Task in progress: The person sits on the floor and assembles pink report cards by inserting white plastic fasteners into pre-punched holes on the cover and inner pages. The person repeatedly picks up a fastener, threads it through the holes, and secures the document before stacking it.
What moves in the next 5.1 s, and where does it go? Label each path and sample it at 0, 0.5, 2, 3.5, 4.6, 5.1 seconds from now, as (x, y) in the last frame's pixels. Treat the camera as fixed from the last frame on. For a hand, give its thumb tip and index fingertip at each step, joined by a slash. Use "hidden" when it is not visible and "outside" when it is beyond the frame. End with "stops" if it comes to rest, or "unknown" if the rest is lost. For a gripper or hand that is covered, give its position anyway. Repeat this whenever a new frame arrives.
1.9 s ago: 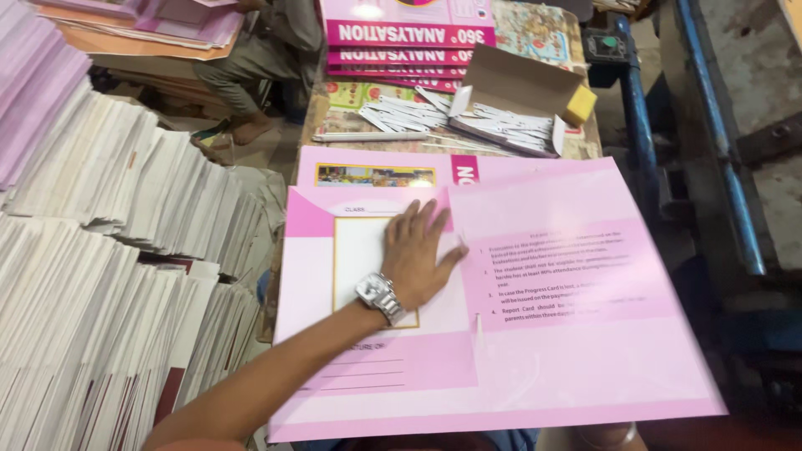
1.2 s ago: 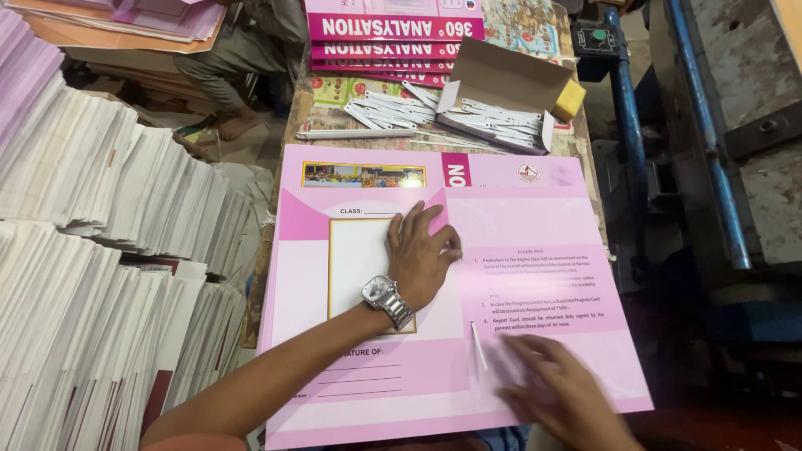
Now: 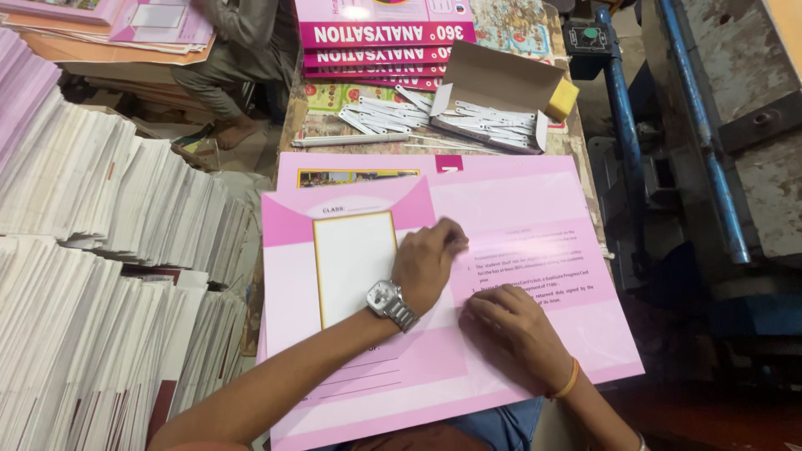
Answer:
flat white fastener bar with holes: hidden hidden (410, 185) (486, 254) (474, 268) (467, 279)
left hand: (462, 244)/(457, 240) (449, 247)/(453, 241) (429, 202)/(411, 181) (458, 239)/(463, 232) (452, 239)/(460, 235) (446, 262)/(469, 232)
right hand: (470, 326)/(468, 307) (464, 298)/(459, 287) (436, 207)/(434, 193) (486, 248)/(490, 237) (477, 263)/(476, 255) (468, 271)/(468, 263)

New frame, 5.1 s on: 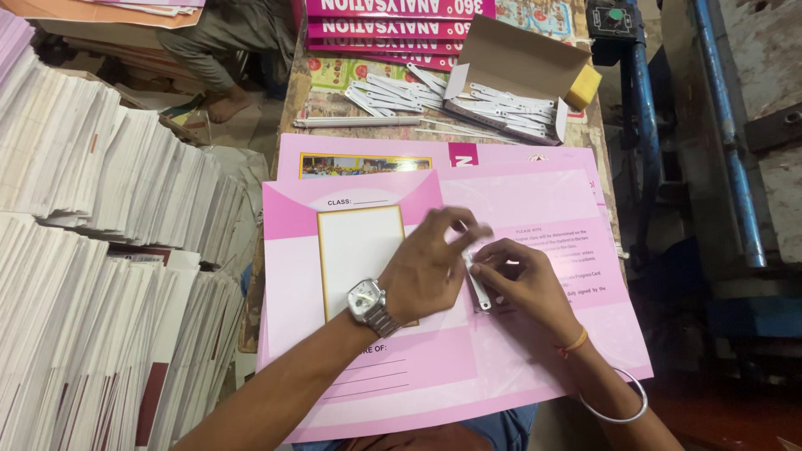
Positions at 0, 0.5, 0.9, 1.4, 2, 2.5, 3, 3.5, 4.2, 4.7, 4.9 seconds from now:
left hand: (457, 264)/(484, 234) (475, 292)/(478, 276) (468, 294)/(477, 281) (469, 305)/(477, 292) (466, 304)/(470, 297) (470, 296)/(473, 293) (469, 294)/(472, 287) (467, 291)/(471, 286) (466, 282)/(471, 275) (468, 296)/(463, 288) (466, 298)/(461, 293)
right hand: (478, 272)/(478, 262) (497, 312)/(498, 292) (484, 308)/(508, 300) (483, 317)/(489, 298) (488, 322)/(480, 308) (485, 311)/(489, 292) (481, 321)/(484, 313) (479, 321)/(482, 315) (482, 317)/(490, 312) (483, 315)/(505, 318) (480, 314)/(502, 322)

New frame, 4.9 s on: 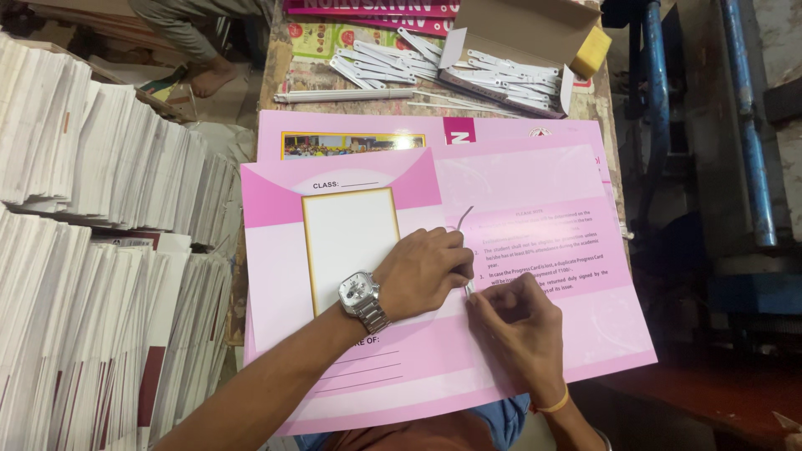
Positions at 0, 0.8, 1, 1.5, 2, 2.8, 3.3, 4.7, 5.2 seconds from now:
flat white fastener bar with holes: (467, 274) (466, 271) (464, 268) (466, 271) (467, 263) (466, 261) stops
thin white plastic fastener strip: (462, 220) (462, 220) (462, 220) (462, 223) (462, 219) (460, 224) (461, 225) (459, 231) (457, 242)
left hand: (463, 281)/(458, 276) (464, 278)/(460, 266) (465, 279)/(459, 266) (465, 282)/(459, 270) (465, 262)/(445, 250) (455, 256)/(445, 237) (455, 251)/(447, 244) stops
right hand: (477, 298)/(501, 306) (475, 289)/(497, 289) (474, 294)/(500, 287) (475, 280)/(496, 278) (499, 235)/(493, 233) (464, 213)/(481, 208) (466, 217)/(480, 210) (461, 238)/(463, 225) (460, 235)/(468, 231)

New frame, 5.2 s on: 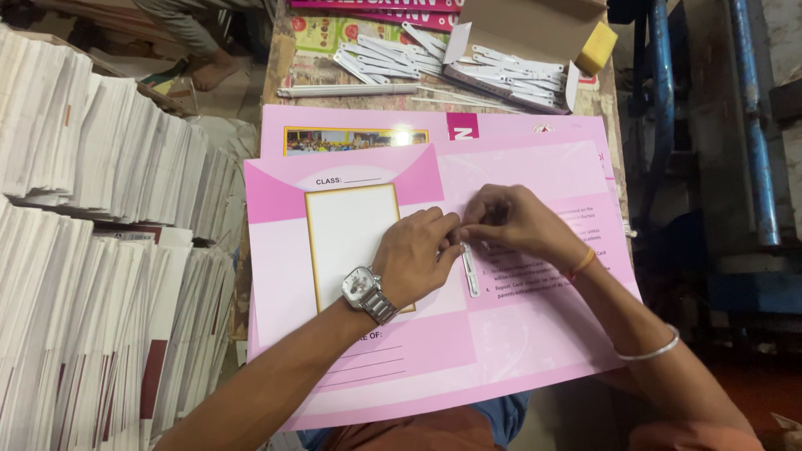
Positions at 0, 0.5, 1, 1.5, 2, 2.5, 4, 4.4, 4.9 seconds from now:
pink report card folder: (449, 274) (449, 274) (449, 274) (449, 274) (459, 304) (559, 210) (317, 349) (378, 331) outside
flat white fastener bar with holes: (467, 262) (467, 268) (466, 267) (468, 264) (480, 285) hidden hidden hidden hidden
thin white plastic fastener strip: (464, 244) (465, 248) (466, 259) (466, 259) (479, 282) hidden hidden hidden hidden
left hand: (459, 251)/(452, 243) (459, 256)/(456, 237) (455, 254)/(448, 246) (456, 246)/(448, 237) (283, 220)/(284, 215) (463, 295)/(441, 228) (352, 275)/(366, 268) (316, 267)/(338, 262) (322, 272)/(344, 264)
right hand: (466, 238)/(474, 234) (459, 243)/(469, 238) (473, 261)/(470, 241) (449, 355)/(441, 318) (504, 417)/(492, 407) (596, 379)/(591, 369) (459, 447)/(474, 436) (518, 358)/(557, 333) outside

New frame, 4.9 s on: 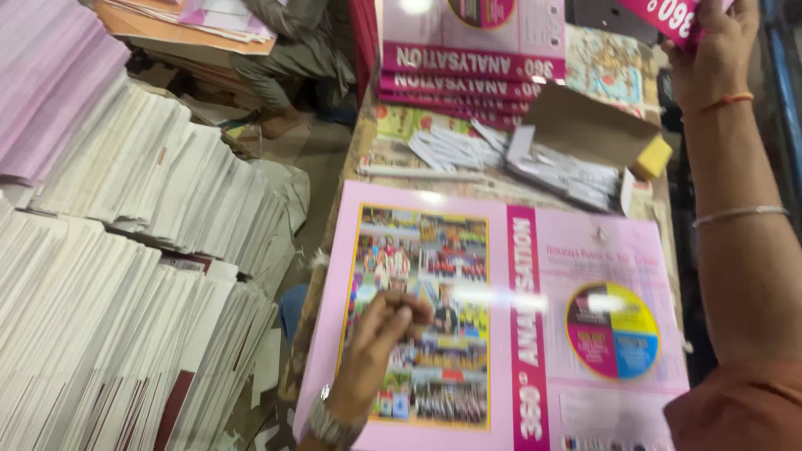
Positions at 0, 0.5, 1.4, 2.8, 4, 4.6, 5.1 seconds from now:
pink report card folder: (670, 13) (464, 31) (469, 49) (492, 66) stops
left hand: (405, 310)/(420, 306) (382, 18)/(369, 24) (400, 71)/(398, 48) (456, 237)/(444, 206) (452, 235)/(445, 204) stops
right hand: outside (540, 62)/(556, 62) (514, 112)/(515, 79) (472, 179)/(462, 171) (458, 172)/(454, 171) (498, 181)/(500, 180) (509, 149)/(509, 140)

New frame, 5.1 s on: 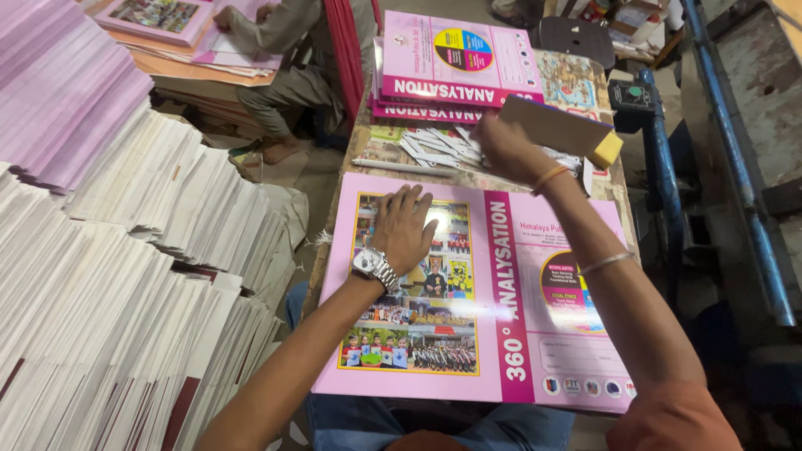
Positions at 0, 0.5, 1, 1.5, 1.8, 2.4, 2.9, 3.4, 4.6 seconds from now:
pink report card folder: (486, 286) (484, 297) (490, 283) (502, 280) (501, 277) (502, 271) (494, 273) stops
thin white plastic fastener strip: hidden (534, 278) (519, 288) (534, 322) (543, 324) (518, 303) (527, 273) (518, 298) (515, 323)
left hand: (432, 222)/(426, 196) (477, 227)/(457, 192) (487, 196)/(477, 164) (503, 195)/(485, 166) (508, 193)/(487, 164) (505, 189)/(483, 159) (488, 183)/(476, 165) (481, 183)/(469, 170) (481, 181)/(471, 172)
right hand: (481, 144)/(479, 136) (513, 282)/(519, 270) (525, 294)/(523, 280) (509, 268)/(505, 277) (516, 269)/(511, 280) (507, 249)/(504, 259) (518, 293)/(520, 274) (530, 300)/(540, 290) (541, 341)/(548, 340)

